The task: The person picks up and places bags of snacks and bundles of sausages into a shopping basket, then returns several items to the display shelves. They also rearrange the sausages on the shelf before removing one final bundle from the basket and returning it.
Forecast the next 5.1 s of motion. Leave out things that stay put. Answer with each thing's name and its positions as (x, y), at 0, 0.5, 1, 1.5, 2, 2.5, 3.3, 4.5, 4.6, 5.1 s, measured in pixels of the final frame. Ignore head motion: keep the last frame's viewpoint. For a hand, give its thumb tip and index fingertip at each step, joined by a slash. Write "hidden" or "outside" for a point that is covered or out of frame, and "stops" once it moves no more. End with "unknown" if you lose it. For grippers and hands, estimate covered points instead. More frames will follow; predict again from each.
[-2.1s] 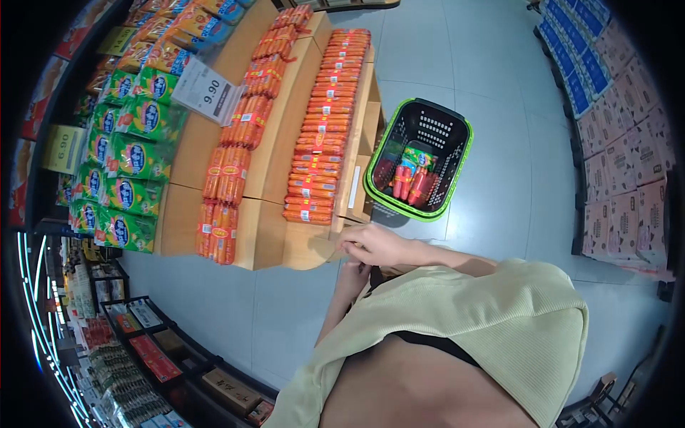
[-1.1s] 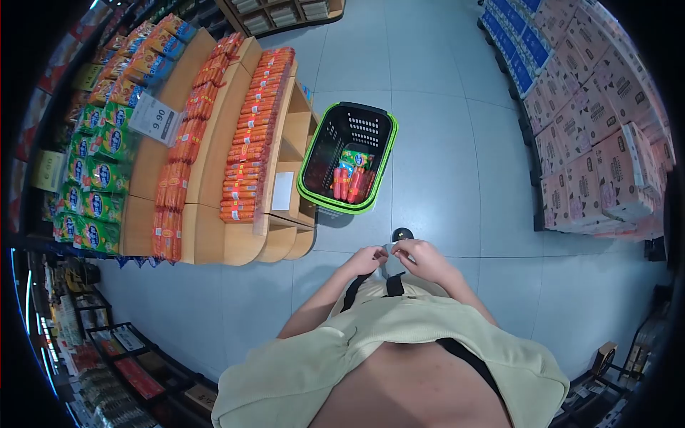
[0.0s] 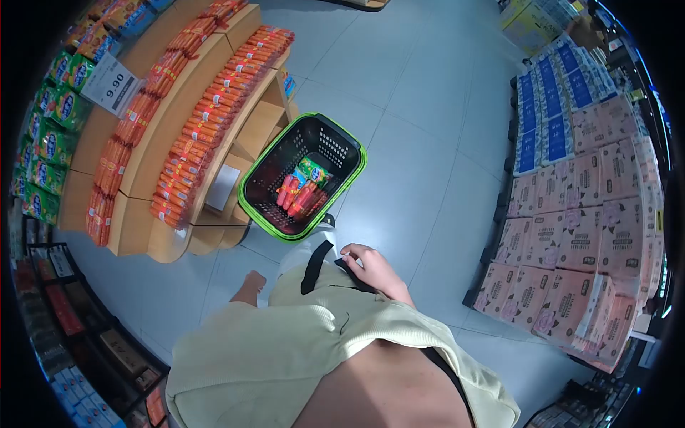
green snack bag: (314, 171) (314, 171) (314, 171) (314, 171) (314, 171) (314, 171) (330, 166) (361, 182) (345, 203) (254, 299)
left hand: (264, 279)/(263, 284) (314, 189)/(315, 192) (319, 219)/(316, 224) (338, 175)/(338, 179) (325, 172)/(324, 172) (332, 174)/(331, 170) (322, 156)/(320, 156) (366, 169)/(376, 170) (343, 197)/(352, 194) (234, 318)/(241, 303)
right hand: (349, 257)/(347, 253) (350, 191)/(349, 192) (385, 169)/(381, 168) (360, 158)/(358, 159) (338, 160)/(337, 158) (335, 168)/(336, 166) (333, 159)/(334, 144) (374, 173)/(368, 182) (353, 199)/(349, 206) (255, 333)/(247, 317)

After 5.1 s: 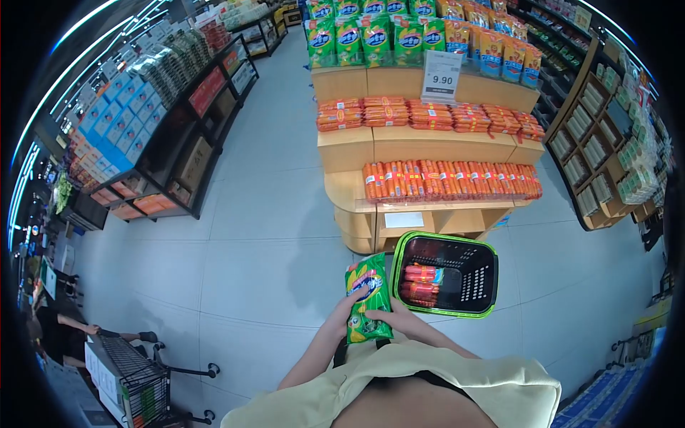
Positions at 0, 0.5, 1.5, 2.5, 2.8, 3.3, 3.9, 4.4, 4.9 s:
green snack bag: (367, 296) (344, 234) (321, 138) (374, 133) (367, 137) (355, 142) (345, 139) (351, 115) (365, 106)
left hand: (366, 289)/(375, 289) (347, 235)/(342, 226) (314, 139)/(317, 131) (368, 128)/(372, 125) (359, 132)/(363, 128) (347, 139)/(350, 134) (343, 138)/(345, 129) (348, 105)/(351, 98) (368, 104)/(368, 97)
right hand: (368, 313)/(367, 300) (342, 249)/(343, 237) (307, 143)/(318, 135) (360, 134)/(371, 128) (357, 138)/(367, 135) (348, 140)/(358, 138) (345, 138)/(352, 132) (360, 121)/(364, 114) (375, 112)/(378, 112)

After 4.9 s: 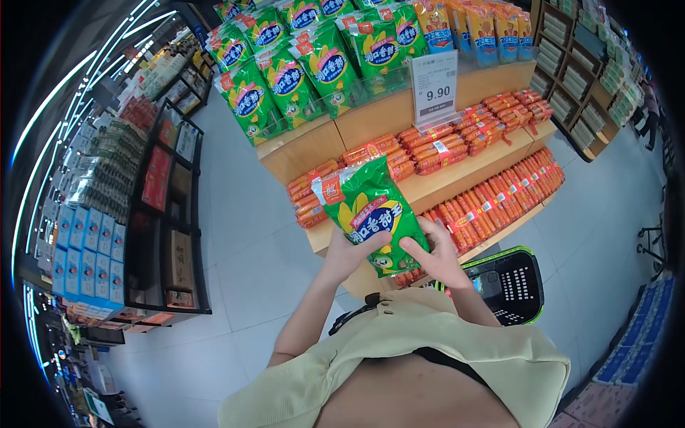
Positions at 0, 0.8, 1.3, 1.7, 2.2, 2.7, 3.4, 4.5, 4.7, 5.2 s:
green snack bag: (371, 216) (434, 205) (443, 53) (425, 16) (407, 34) (412, 36) stops
left hand: (388, 236)/(377, 209) (426, 204)/(428, 182) (446, 42)/(435, 27) outside (407, 22)/(392, 6) (415, 27)/(416, 10) (409, 33)/(407, 11) (359, 212)/(364, 213) (355, 251)/(360, 252) (374, 292)/(378, 292)
right hand: (403, 242)/(402, 231) (456, 219)/(456, 205) (463, 71)/(458, 57) (439, 26)/(438, 14) (421, 48)/(426, 48) (419, 28)/(425, 34) (418, 14)/(418, 15) (486, 218)/(486, 217) (450, 222)/(450, 219) (378, 281)/(376, 277)

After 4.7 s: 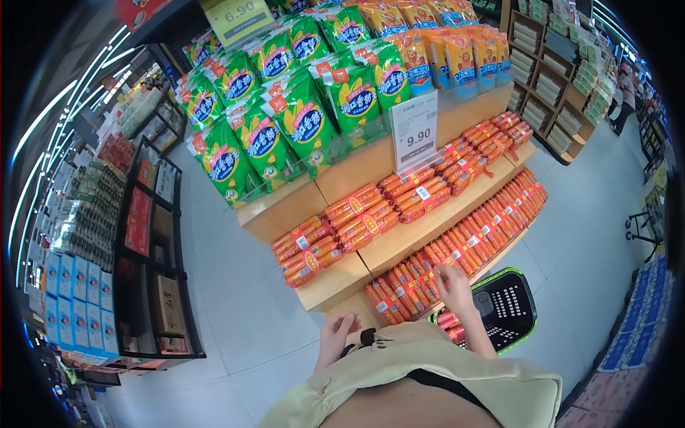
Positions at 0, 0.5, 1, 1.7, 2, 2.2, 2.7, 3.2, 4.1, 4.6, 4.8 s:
left hand: (348, 313)/(352, 312) (371, 349)/(374, 348) (380, 386)/(381, 378) (422, 404)/(419, 396) (413, 394)/(409, 389) (402, 394)/(398, 391) (402, 391)/(397, 390) (446, 390)/(442, 389) (473, 352)/(469, 354) (474, 349)/(470, 347) (468, 343)/(465, 329)
right hand: (439, 276)/(439, 273) (373, 339)/(371, 335) (404, 383)/(406, 380) outside outside outside outside (500, 426)/(498, 424) (518, 391)/(515, 393) (520, 339)/(519, 339) (506, 328)/(506, 326)

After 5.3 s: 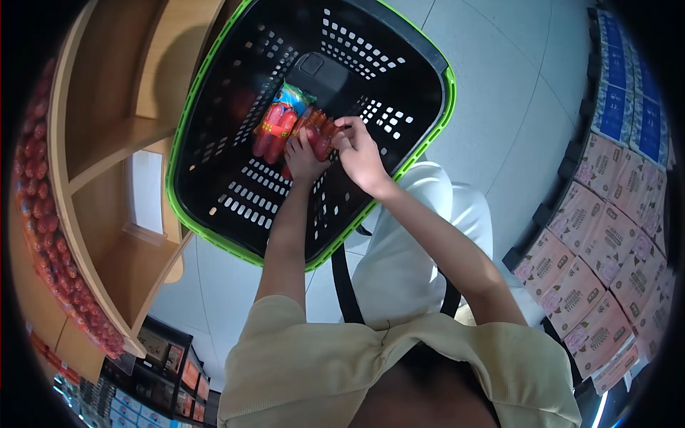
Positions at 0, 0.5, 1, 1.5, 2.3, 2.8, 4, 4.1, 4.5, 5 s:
bundle of thick red sausages: (312, 139) (271, 263) (328, 325) (314, 393) (217, 386) (205, 374) (169, 354) (164, 349) (129, 305) (121, 263)
left hand: (327, 159)/(299, 125) (189, 279)/(290, 223) (347, 348)/(333, 308) (335, 419)/(334, 405) (217, 408)/(218, 398) (206, 393)/(205, 384) (166, 373)/(164, 364) (161, 367)/(160, 357) (128, 319)/(131, 315) (118, 270)/(121, 266)
right hand: (341, 136)/(340, 124) (298, 284)/(308, 237) (350, 345)/(316, 355) (332, 413)/(308, 401) (222, 402)/(228, 394) (210, 383)/(214, 380) (173, 362)/(179, 359) (166, 359)/(174, 356) (131, 323)/(141, 317) (124, 282)/(131, 274)

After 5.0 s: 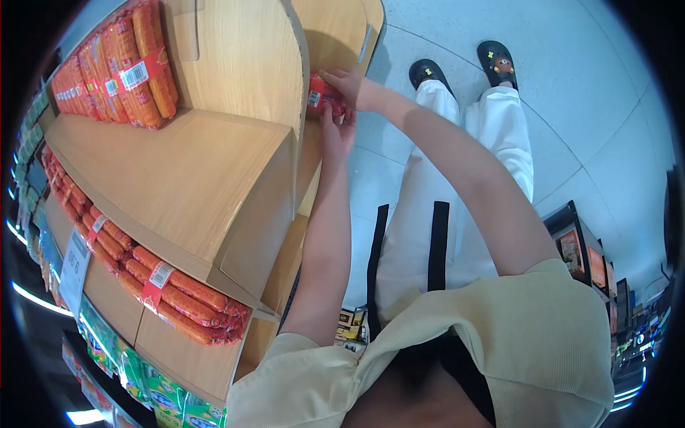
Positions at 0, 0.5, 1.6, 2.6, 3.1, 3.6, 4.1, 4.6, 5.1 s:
left hand: (323, 104)/(329, 101) (325, 112)/(328, 107) (351, 107)/(347, 108) (450, 123)/(447, 123) outside unknown
right hand: (341, 102)/(320, 70) (340, 110)/(322, 82) (378, 98)/(369, 71) (614, 173)/(613, 169) unknown

